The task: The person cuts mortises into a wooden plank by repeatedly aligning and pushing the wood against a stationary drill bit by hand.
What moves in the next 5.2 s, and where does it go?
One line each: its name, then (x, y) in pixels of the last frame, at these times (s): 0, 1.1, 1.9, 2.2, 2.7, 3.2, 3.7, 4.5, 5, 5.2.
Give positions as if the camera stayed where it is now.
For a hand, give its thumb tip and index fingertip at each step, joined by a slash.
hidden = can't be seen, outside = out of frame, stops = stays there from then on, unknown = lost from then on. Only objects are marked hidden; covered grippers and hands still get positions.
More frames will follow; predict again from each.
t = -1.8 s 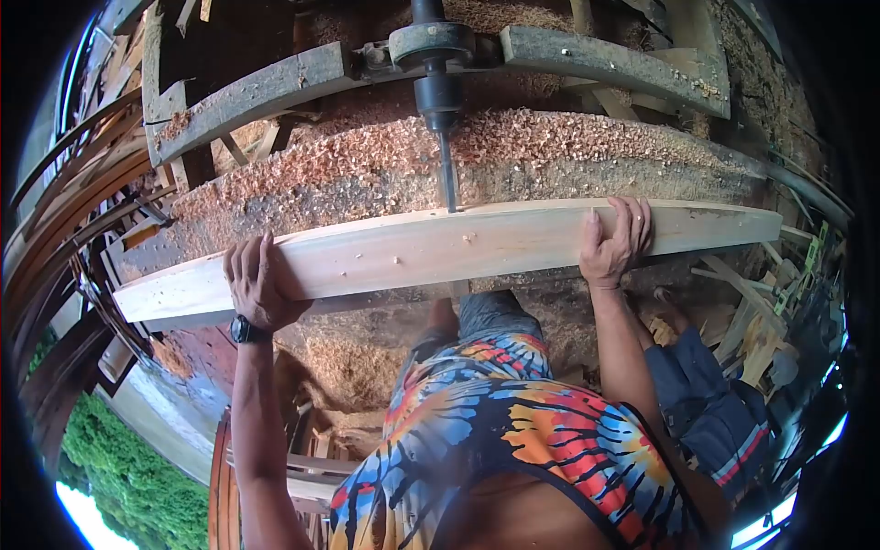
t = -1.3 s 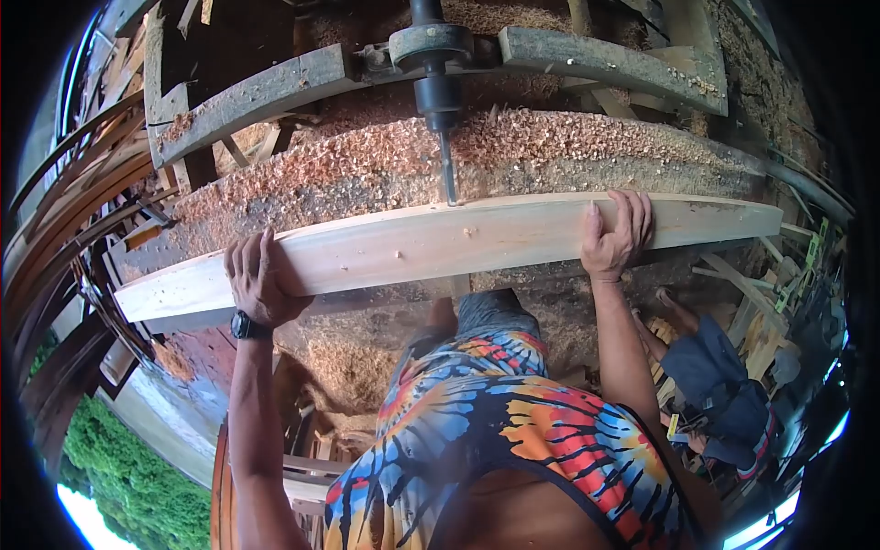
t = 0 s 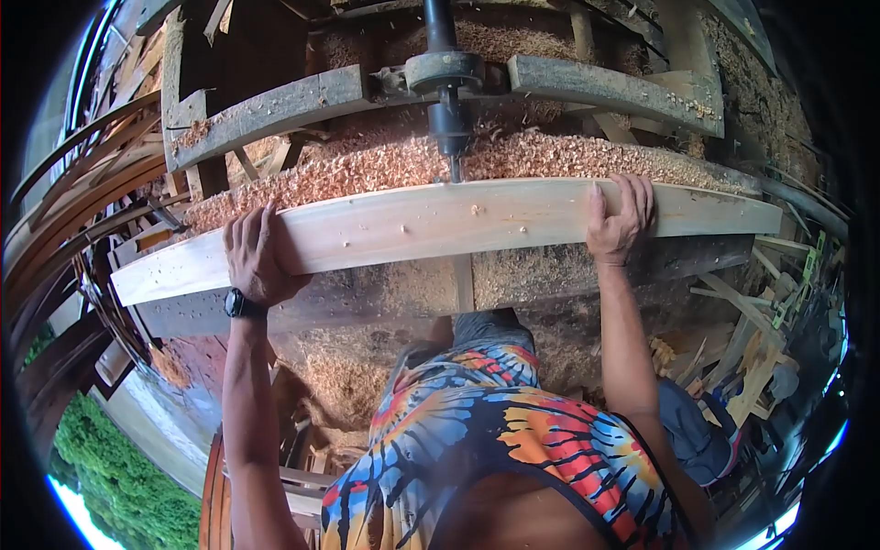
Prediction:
long pale wooden plank: (447, 220) (456, 271) (455, 265) (454, 264) (451, 262) (446, 258) (447, 247) (447, 223) (464, 234) (471, 270)
left hand: (303, 265)/(272, 203) (326, 309)/(294, 256) (325, 303)/(291, 245) (323, 300)/(292, 242) (321, 299)/(290, 239) (321, 294)/(289, 234) (319, 287)/(288, 224) (313, 262)/(282, 197) (323, 284)/(291, 218) (334, 315)/(303, 260)
right hand: (593, 187)/(611, 177) (598, 233)/(614, 219) (602, 227)/(617, 214) (603, 227)/(617, 214) (602, 225)/(616, 212) (601, 223)/(617, 210) (606, 212)/(619, 198) (603, 189)/(619, 178) (600, 197)/(618, 185) (599, 226)/(616, 212)

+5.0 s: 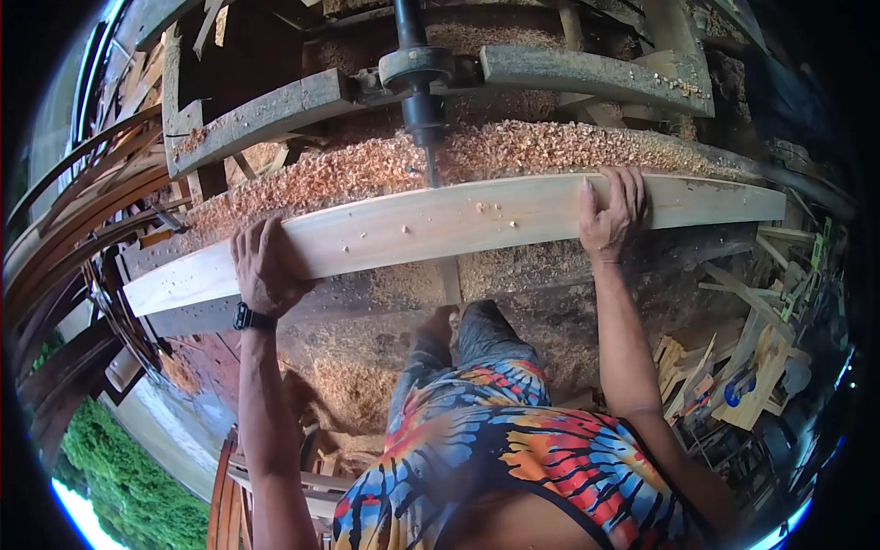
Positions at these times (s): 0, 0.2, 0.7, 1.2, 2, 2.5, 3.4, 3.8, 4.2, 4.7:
long pale wooden plank: (443, 223) (452, 259) (443, 250) (432, 215) (441, 235) (439, 226) (447, 259) (434, 251) (430, 231) (431, 218)
left hand: (312, 278)/(278, 214) (324, 309)/(291, 255) (321, 298)/(289, 245) (303, 264)/(278, 200) (315, 285)/(289, 225) (308, 278)/(285, 216) (319, 305)/(292, 256) (312, 300)/(285, 247) (294, 280)/(280, 222) (301, 271)/(276, 208)
right hand: (584, 181)/(602, 168) (585, 211)/(603, 196) (587, 205)/(605, 189) (588, 176)/(605, 163) (590, 192)/(607, 178) (587, 181)/(605, 170) (587, 211)/(602, 197) (582, 205)/(599, 190) (584, 189)/(600, 176) (581, 178)/(598, 166)

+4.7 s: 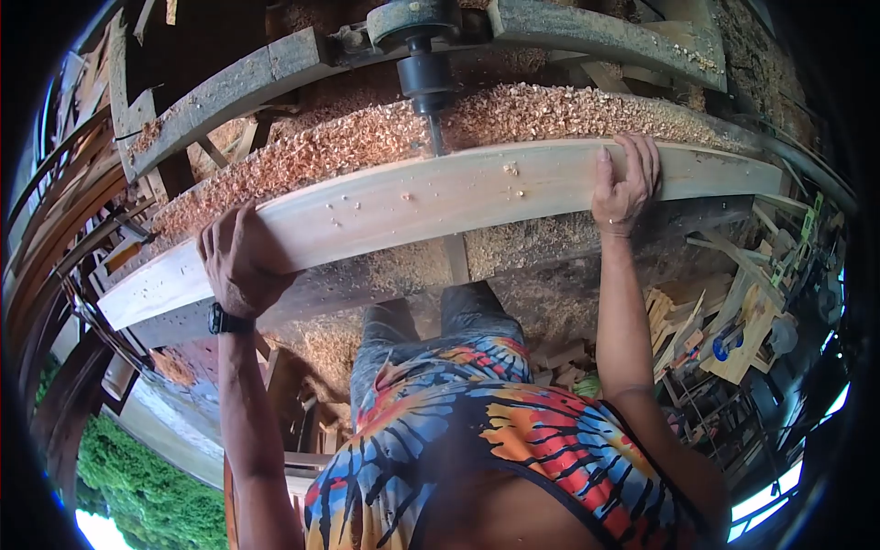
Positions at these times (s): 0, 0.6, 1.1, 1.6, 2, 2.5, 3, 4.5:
long pale wooden plank: (437, 197) (444, 220) (444, 205) (433, 188) (444, 238) (433, 196) (443, 244) (429, 192)
left hand: (288, 265)/(252, 201) (295, 281)/(267, 225) (290, 271)/(261, 212) (273, 257)/(245, 192) (293, 298)/(270, 250) (267, 261)/(249, 200) (290, 301)/(270, 258) (265, 261)/(244, 198)
right hand: (598, 149)/(615, 137) (605, 165)/(620, 150) (602, 152)/(619, 140) (595, 141)/(614, 131) (595, 184)/(612, 168) (601, 149)/(616, 136) (590, 189)/(607, 172) (587, 149)/(607, 137)

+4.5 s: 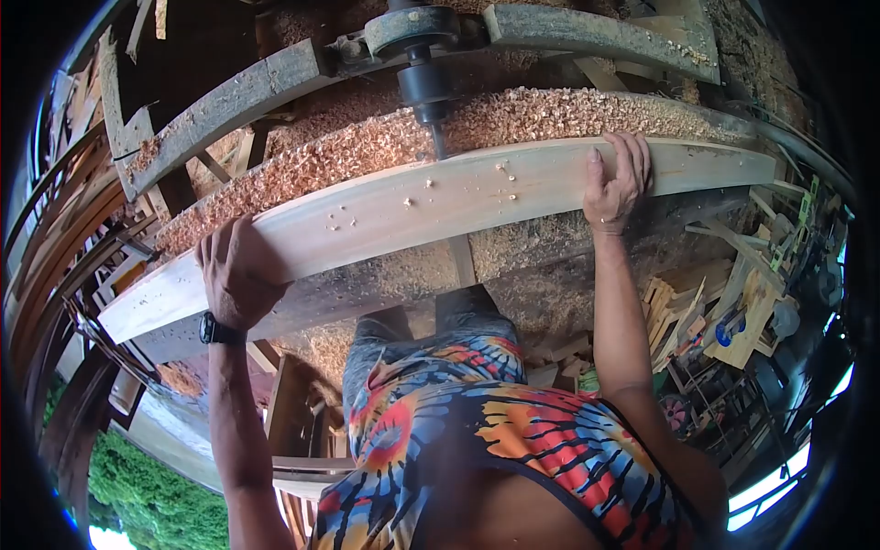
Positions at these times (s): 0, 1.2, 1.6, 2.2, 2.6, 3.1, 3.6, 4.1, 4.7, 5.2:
long pale wooden plank: (435, 199) (439, 195) (462, 191) (466, 190) (453, 194) (440, 196) (468, 191) (448, 194) (449, 194) (461, 240)
left hand: (274, 273)/(250, 212) (278, 268)/(255, 202) (293, 264)/(272, 197) (292, 265)/(270, 196) (281, 264)/(262, 198) (268, 272)/(252, 204) (284, 269)/(269, 199) (274, 277)/(260, 205) (273, 273)/(253, 205) (301, 311)/(277, 252)
right hand: (586, 150)/(605, 136) (593, 144)/(610, 130) (610, 144)/(623, 129) (620, 187)/(625, 120) (620, 188)/(619, 124) (602, 198)/(607, 125) (617, 191)/(621, 123) (610, 189)/(608, 123) (605, 191)/(603, 124) (608, 230)/(609, 168)

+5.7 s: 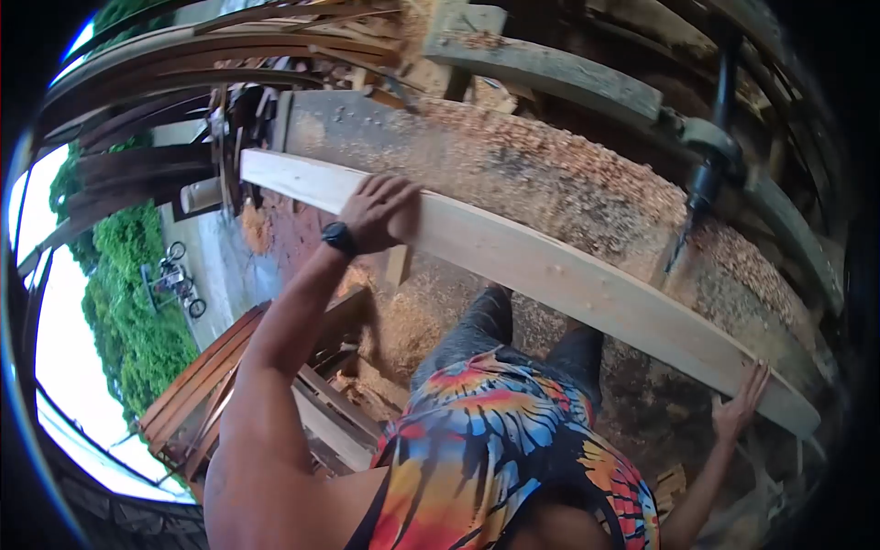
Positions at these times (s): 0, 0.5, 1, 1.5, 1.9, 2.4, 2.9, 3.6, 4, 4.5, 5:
long pale wooden plank: (502, 254) (630, 300) (624, 294) (635, 289) (636, 291) (638, 290) (643, 287) (649, 274) (651, 263) (653, 253) (659, 252)
left hand: (402, 235)/(418, 180) (474, 263)/(507, 194) (541, 275)/(566, 213) (545, 270)/(576, 210) (548, 272)/(576, 212) (548, 271)/(577, 211) (550, 265)/(581, 207) (559, 261)/(579, 198) (562, 255)/(583, 188) (567, 245)/(588, 177) (574, 246)/(589, 177)
right hand: (719, 386)/(758, 357) (742, 372)/(765, 358) (752, 365)/(768, 354) (758, 359)/(772, 349) (760, 358)/(772, 350) (761, 357)/(773, 350) (764, 348)/(777, 343) (758, 330)/(777, 323) (762, 321)/(778, 318) (768, 312)/(783, 310) (765, 309)/(782, 306)

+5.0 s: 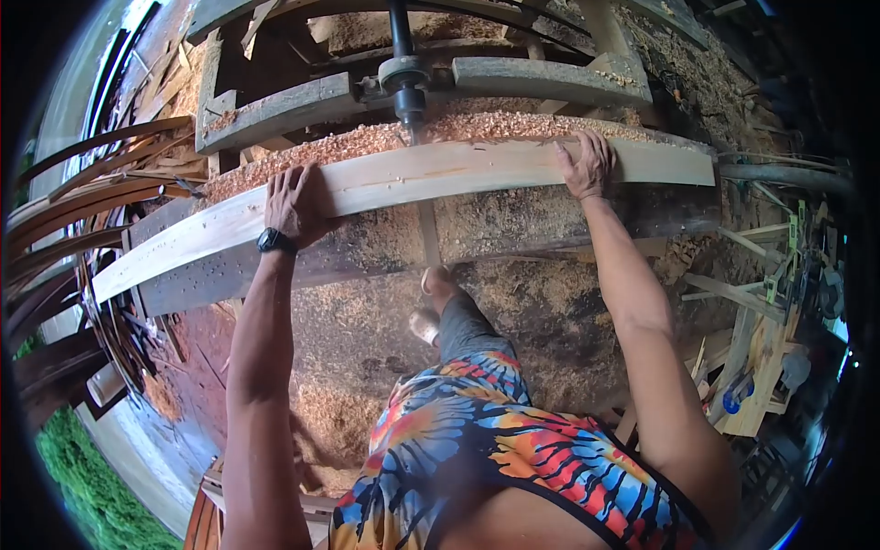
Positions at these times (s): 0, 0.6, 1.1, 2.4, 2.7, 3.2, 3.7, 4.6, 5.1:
long pale wooden plank: (407, 175) (399, 222) (395, 214) (391, 208) (389, 208) (387, 203) (385, 190) (388, 183) (395, 222)
left hand: (340, 219)/(314, 161) (322, 256)/(309, 194) (316, 251)/(307, 189) (311, 247)/(305, 185) (315, 243)/(306, 182) (314, 234)/(304, 175) (316, 226)/(301, 164) (315, 222)/(301, 161) (322, 256)/(311, 189)
right hand: (555, 146)/(573, 133) (553, 200)/(574, 186) (550, 195)/(571, 180) (550, 189)/(568, 174) (550, 191)/(569, 174) (551, 179)/(568, 163) (549, 163)/(566, 149) (547, 156)/(566, 145) (555, 204)/(573, 191)

